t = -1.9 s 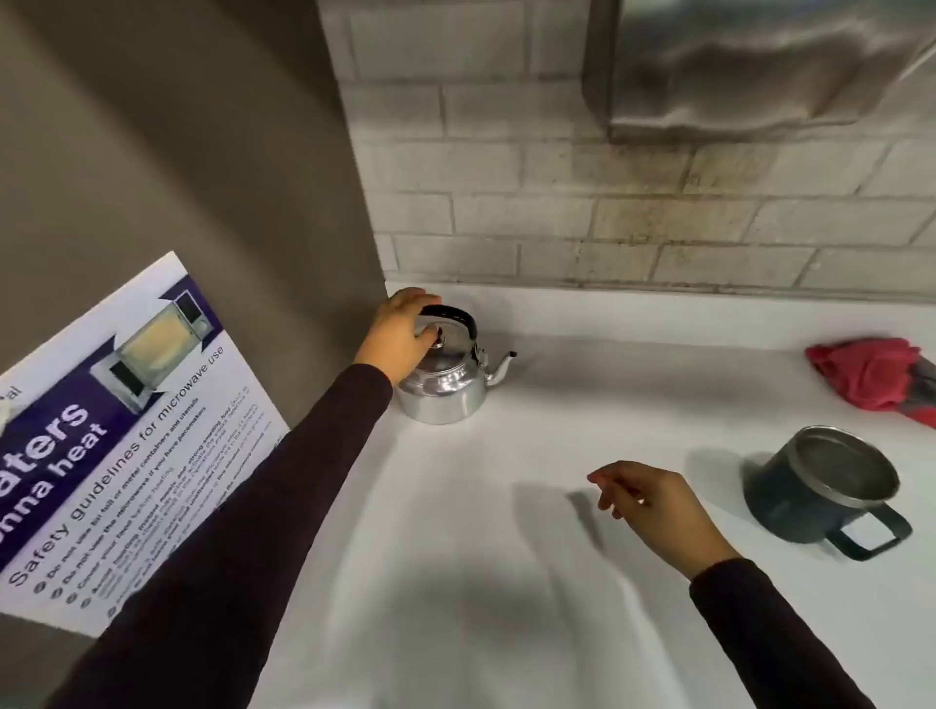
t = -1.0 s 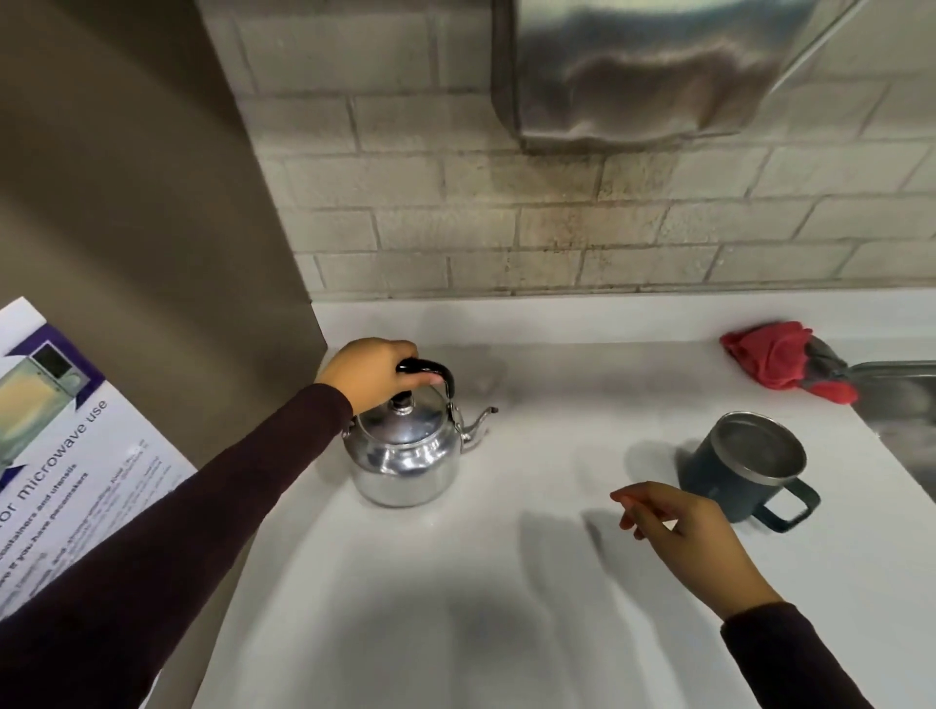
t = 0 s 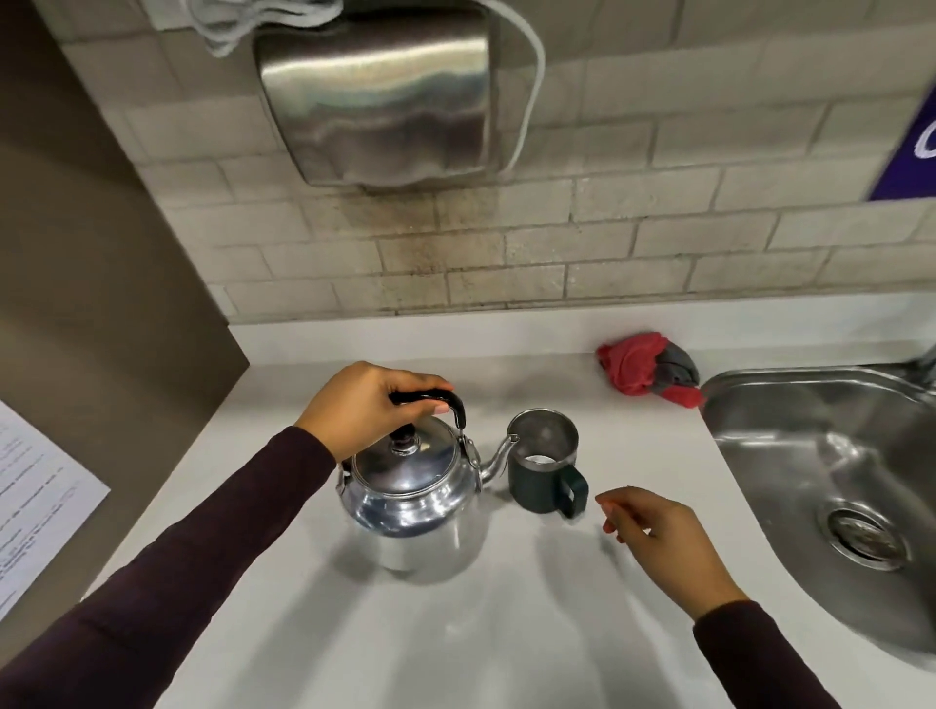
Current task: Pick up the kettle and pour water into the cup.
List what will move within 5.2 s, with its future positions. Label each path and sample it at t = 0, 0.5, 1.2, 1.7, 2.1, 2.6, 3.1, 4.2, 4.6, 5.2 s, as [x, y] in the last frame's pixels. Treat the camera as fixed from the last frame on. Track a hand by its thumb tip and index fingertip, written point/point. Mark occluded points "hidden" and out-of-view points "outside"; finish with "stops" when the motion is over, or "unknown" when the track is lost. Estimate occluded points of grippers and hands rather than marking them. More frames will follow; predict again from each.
silver kettle with black handle: [414, 494] [420, 469] [415, 451] [408, 443] [402, 441] [387, 438] [376, 435] [366, 441] [370, 466] [316, 464]
left hand: [446, 408]/[455, 380] [465, 389]/[476, 367] [475, 382]/[488, 365] [473, 376]/[487, 359] [472, 373]/[484, 359] [463, 368]/[474, 357] [461, 366]/[473, 358] [454, 371]/[465, 363] [437, 382]/[448, 368] [350, 380]/[357, 363]
right hand: [604, 509]/[593, 509] [564, 478]/[572, 503] [563, 476]/[570, 500] [563, 476]/[570, 500] [563, 476]/[571, 501] [563, 477]/[569, 499] [562, 477]/[571, 501] [563, 478]/[572, 501] [562, 479]/[572, 501] [561, 459]/[555, 465]

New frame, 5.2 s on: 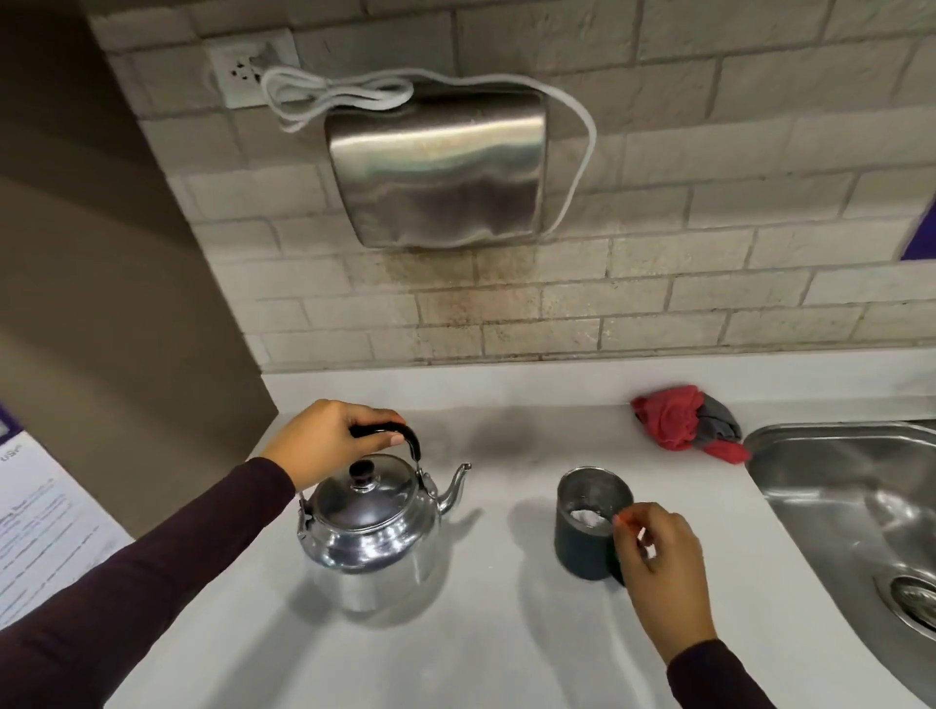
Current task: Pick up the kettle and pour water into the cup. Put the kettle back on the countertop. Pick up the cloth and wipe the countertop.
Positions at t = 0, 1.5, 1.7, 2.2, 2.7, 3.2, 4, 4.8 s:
silver kettle with black handle: [371, 531] [286, 452] [292, 445] [302, 446] [316, 452] [311, 446] stops
left hand: [403, 441]/[410, 423] [310, 401]/[314, 390] [313, 398]/[316, 387] [268, 397]/[281, 382] [281, 406]/[302, 396] [301, 444]/[317, 428] [580, 604]/[606, 593] [714, 614]/[741, 604]
right hand: [618, 525]/[614, 532] [403, 539]/[387, 541] [410, 542]/[395, 542] [398, 542]/[380, 543] [406, 541]/[392, 545] [431, 566]/[424, 569] [696, 586]/[691, 589] [672, 442]/[666, 413]

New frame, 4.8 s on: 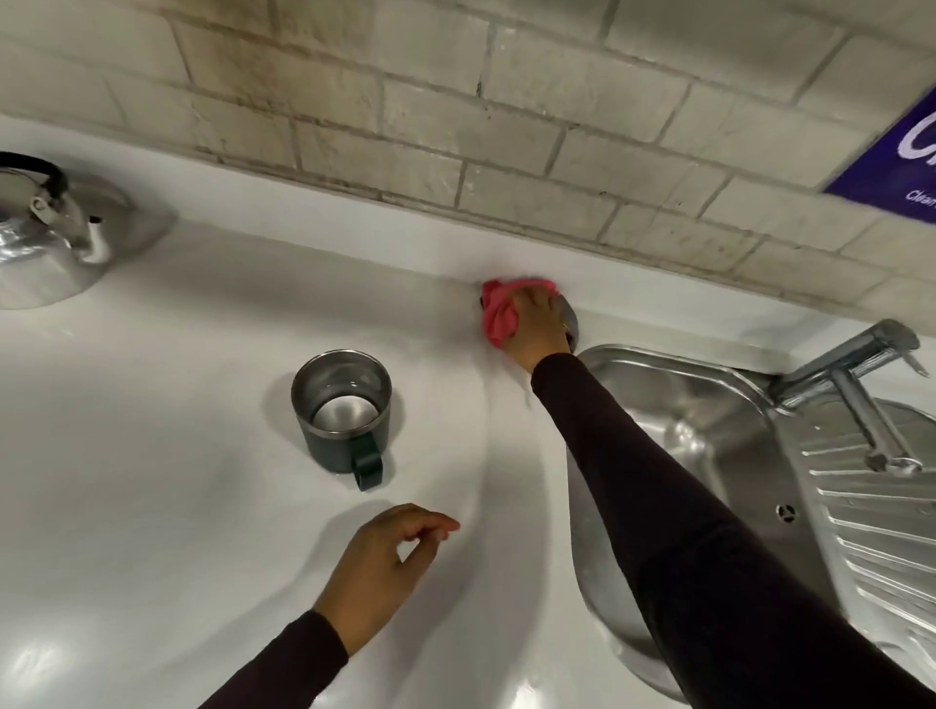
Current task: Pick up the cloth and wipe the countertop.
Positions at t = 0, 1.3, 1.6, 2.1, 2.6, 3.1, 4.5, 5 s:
dark green steel mug: [344, 411] [344, 411] [345, 411] [337, 400] [226, 381] [170, 373] [74, 366] [163, 411]
pinkish-red cloth: [512, 308] [434, 503] [446, 500] [471, 458] [382, 410] [423, 408] [297, 374] [348, 483]
left hand: [437, 533]/[463, 532] [356, 464]/[379, 465] [384, 440]/[385, 477] [345, 441]/[328, 491] [224, 425]/[206, 482] [170, 419]/[156, 479] [74, 418]/[57, 485] [170, 458]/[146, 520]
right hand: [502, 340]/[509, 306] [409, 509]/[418, 452] [394, 518]/[425, 459] [436, 470]/[456, 418] [359, 411]/[359, 383] [402, 417]/[395, 395] [217, 403]/[210, 385] [321, 515]/[309, 489]

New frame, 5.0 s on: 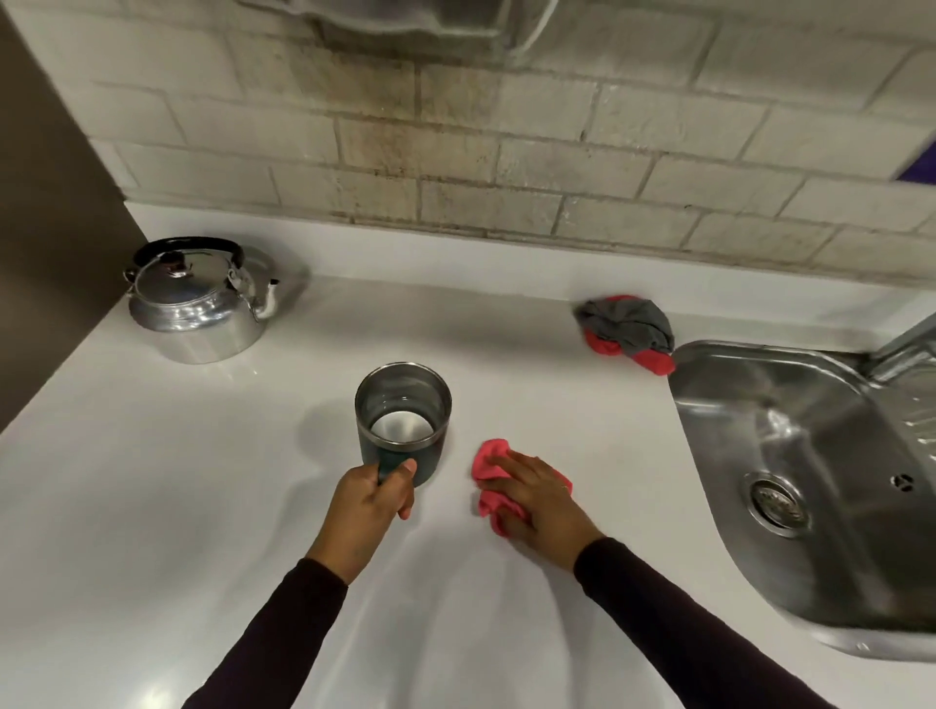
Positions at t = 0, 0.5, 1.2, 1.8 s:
dark green steel mug: [404, 421] [448, 430] [445, 431] [450, 437]
pinkish-red cloth: [506, 482] [521, 445] [530, 461] [643, 365]
left hand: [407, 460]/[396, 512] [452, 472]/[440, 514] [430, 465]/[447, 489] [541, 496]/[557, 535]
right hand: [495, 510]/[479, 489] [504, 461]/[492, 435] [529, 456]/[519, 433] [644, 363]/[635, 344]

